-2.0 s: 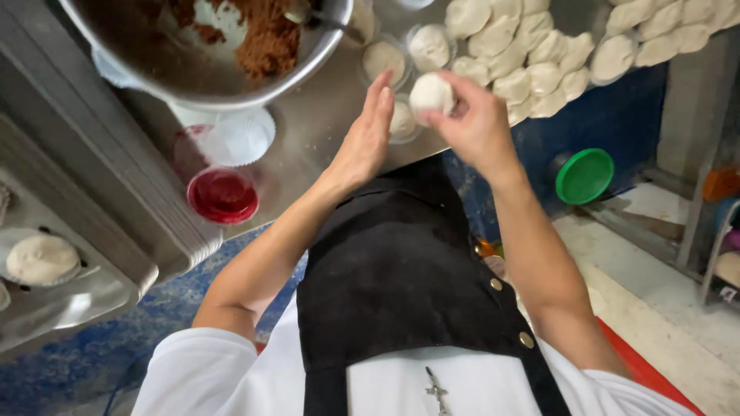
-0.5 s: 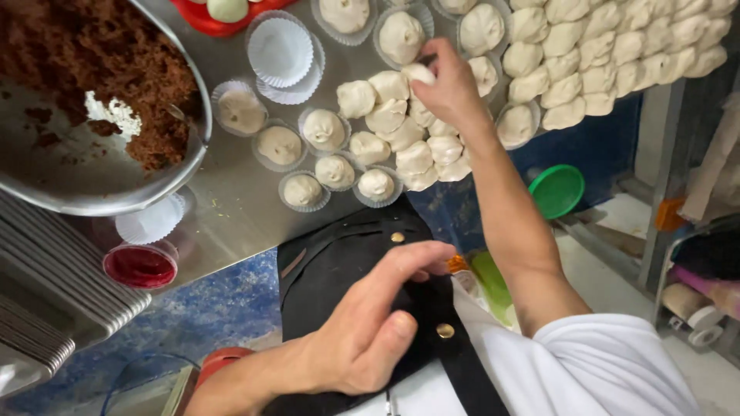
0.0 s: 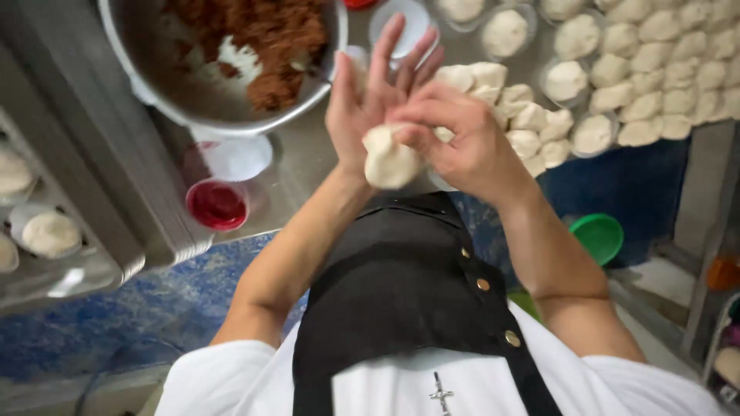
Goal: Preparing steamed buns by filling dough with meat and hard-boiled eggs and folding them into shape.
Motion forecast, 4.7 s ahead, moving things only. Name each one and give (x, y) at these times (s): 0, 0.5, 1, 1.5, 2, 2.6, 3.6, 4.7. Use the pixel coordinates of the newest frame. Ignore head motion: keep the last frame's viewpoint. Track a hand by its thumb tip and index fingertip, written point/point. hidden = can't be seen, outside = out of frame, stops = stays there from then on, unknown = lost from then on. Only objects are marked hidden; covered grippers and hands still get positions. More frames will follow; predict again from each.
white bun dough: (390, 157) (233, 171) (198, 230) (249, 180) (219, 150) (213, 158) (235, 143) (227, 153)
metal spoon: (314, 73) (314, 73) (314, 73) (275, 48) (257, 44) (256, 84) (268, 87) (261, 87)
left hand: (336, 56)/(411, 27) (189, 89)/(270, 49) (202, 267)/(235, 232) (235, 171)/(254, 162) (205, 145)/(215, 132) (204, 151)/(222, 141) (209, 138)/(240, 125) (210, 148)/(227, 129)
right hand: (400, 148)/(398, 137) (213, 118)/(237, 37) (188, 211)/(190, 202) (274, 64)/(279, 56) (255, 59)/(257, 58) (256, 94)/(248, 89) (284, 92)/(277, 88) (272, 92)/(271, 89)

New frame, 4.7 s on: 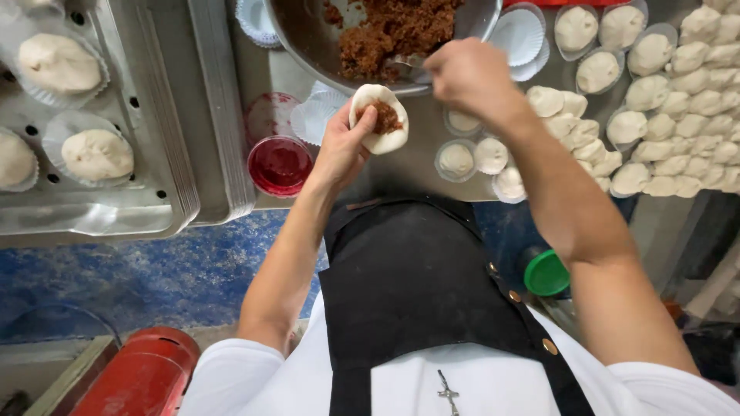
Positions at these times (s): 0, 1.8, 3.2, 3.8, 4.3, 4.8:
white bun dough: (379, 118) (402, 58) (386, 132) (392, 133) (396, 117) (427, 131)
hard-boiled egg piece: hidden hidden (417, 130) (394, 134) (393, 118) (427, 138)
left hand: (371, 109)/(382, 95) (400, 55)/(398, 36) (378, 121)/(390, 111) (396, 136)/(403, 114) (396, 132)/(392, 89) (429, 154)/(424, 106)

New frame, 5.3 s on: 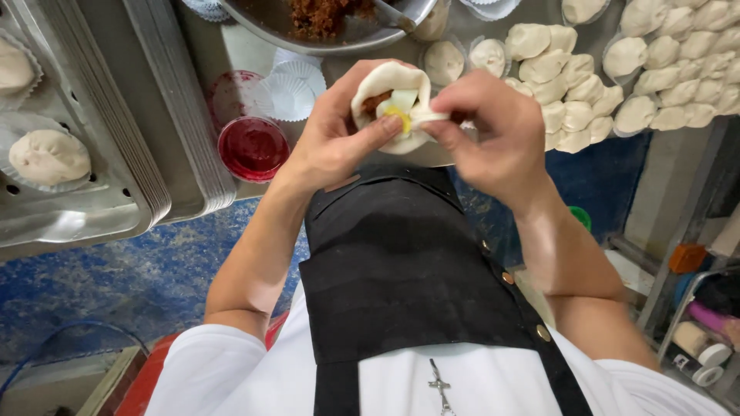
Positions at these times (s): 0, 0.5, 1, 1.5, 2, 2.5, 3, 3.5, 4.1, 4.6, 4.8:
white bun dough: (393, 106) (408, 104) (395, 75) (389, 78) (399, 72) (377, 117) (383, 121) (390, 93) (384, 97) (406, 96) (437, 97)
hard-boiled egg piece: (397, 112) (403, 105) (403, 82) (394, 91) hidden hidden hidden hidden hidden hidden hidden
left hand: (400, 127)/(403, 80) (411, 110)/(424, 75) (382, 95)/(364, 37) (382, 88)/(364, 31) (390, 94)/(393, 48) (350, 127)/(396, 76) (363, 92)/(416, 92) (370, 76)/(402, 61) (385, 84)/(400, 52) (379, 69)/(399, 78) (406, 73)/(410, 89)
right hand: (430, 124)/(436, 100) (424, 114)/(435, 94) (420, 97)/(431, 86) (404, 99)/(419, 78) (404, 105)/(419, 69) (415, 123)/(422, 97) (413, 128)/(418, 103) (414, 101)/(428, 70) (398, 109)/(409, 79) (404, 135)/(420, 65) (418, 140)/(427, 81)

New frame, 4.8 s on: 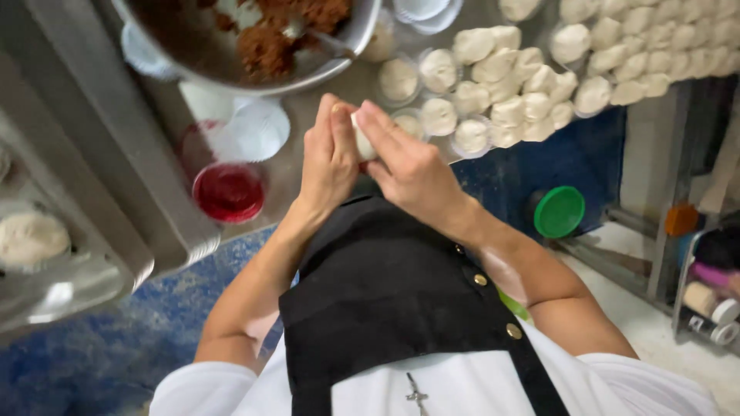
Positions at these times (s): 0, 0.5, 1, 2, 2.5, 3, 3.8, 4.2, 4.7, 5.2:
white bun dough: (363, 136) outside outside hidden hidden hidden outside stops
white bun dough: hidden hidden hidden (495, 48) (446, 116) (356, 126) (325, 168) (298, 99) (302, 115) (187, 68)
metal spoon: (321, 38) (321, 38) (321, 38) (321, 38) (321, 38) (313, 34) (299, 28) (271, 46) (292, 37) (300, 32)
white paper liner: (422, 6) (422, 6) (405, 25) hidden hidden hidden outside stops
left hand: (344, 107)/(355, 117) (423, 54)/(410, 27) outside (429, 29)/(438, 16) (384, 21)/outside (284, 22)/outside (331, 176)/(339, 168) (302, 102)/(313, 102) (291, 109)/(310, 99) (162, 70)/(190, 50)
right hand: (371, 165)/(364, 111) (442, 30)/outside (454, 15)/outside (494, 53)/(506, 38) (401, 77)/outside (376, 102)/outside (315, 34)/(325, 24) (302, 55)/(295, 48) (324, 40)/(309, 36) (338, 46)/(314, 28)

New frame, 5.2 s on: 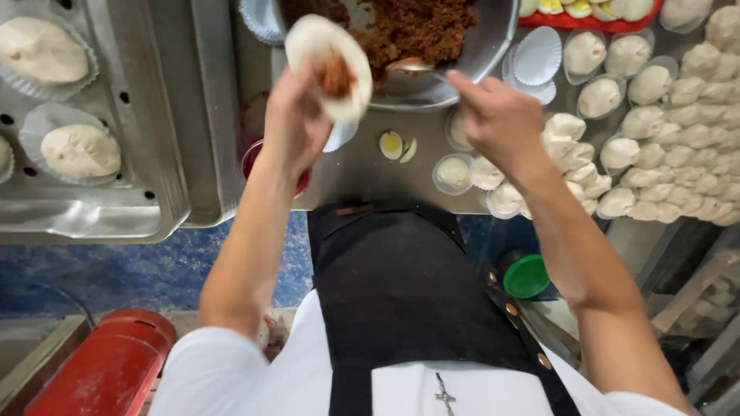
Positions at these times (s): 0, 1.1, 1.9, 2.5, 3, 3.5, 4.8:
white bun dough: (330, 67) (354, 36) (354, 93) (365, 123) (380, 135) (395, 146) (408, 126)
metal spoon: (430, 70) (433, 80) (452, 94) stops
hard-boiled egg piece: (408, 150) (408, 150) (408, 150) (417, 136) (416, 137) (408, 153) (411, 126)
left hand: (313, 64)/(335, 52) (349, 46)/(357, 25) (352, 86)/(356, 66) (365, 123)/(369, 103) (383, 137)/(386, 117) (394, 143)/(403, 130) (410, 135)/(407, 106)
right hand: (459, 95)/(446, 73) (460, 123)/(457, 91) (474, 123)/(476, 111) (416, 151)/(420, 124) (412, 146)/(420, 127) (411, 167)/(416, 146) (429, 172)/(437, 154)

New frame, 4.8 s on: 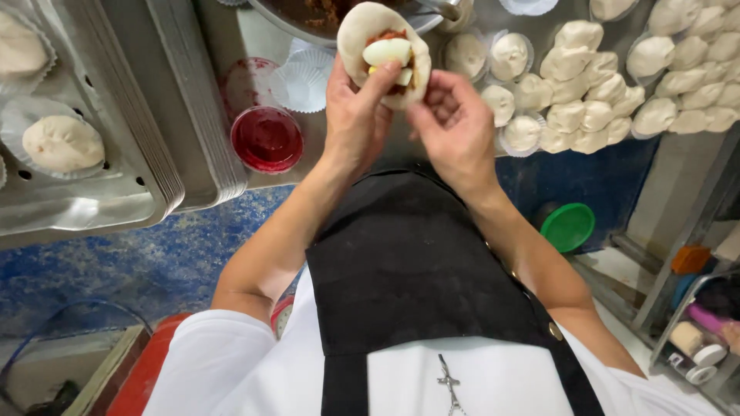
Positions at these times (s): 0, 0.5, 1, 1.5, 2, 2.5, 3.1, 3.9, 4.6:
white bun dough: (384, 54) (402, 68) (418, 87) (414, 97) (415, 64) (418, 63) (406, 93) (415, 90) (412, 82)
hard-boiled egg piece: (387, 53) (406, 75) (405, 87) (410, 76) (414, 65) hidden hidden hidden hidden
left hand: (388, 63)/(381, 33) (415, 87)/(404, 42) (422, 94)/(429, 57) (414, 105)/(431, 73) (404, 70)/(403, 28) (400, 81)/(398, 23) (373, 111)/(409, 42) (395, 69)/(431, 74) (381, 51)/(423, 51)
right hand: (415, 103)/(422, 81) (433, 84)/(443, 79) (432, 98)/(448, 79) (424, 103)/(430, 79) (423, 89)/(445, 43) (423, 83)/(439, 68) (431, 113)/(433, 89) (428, 103)/(438, 86) (428, 89)/(439, 70)

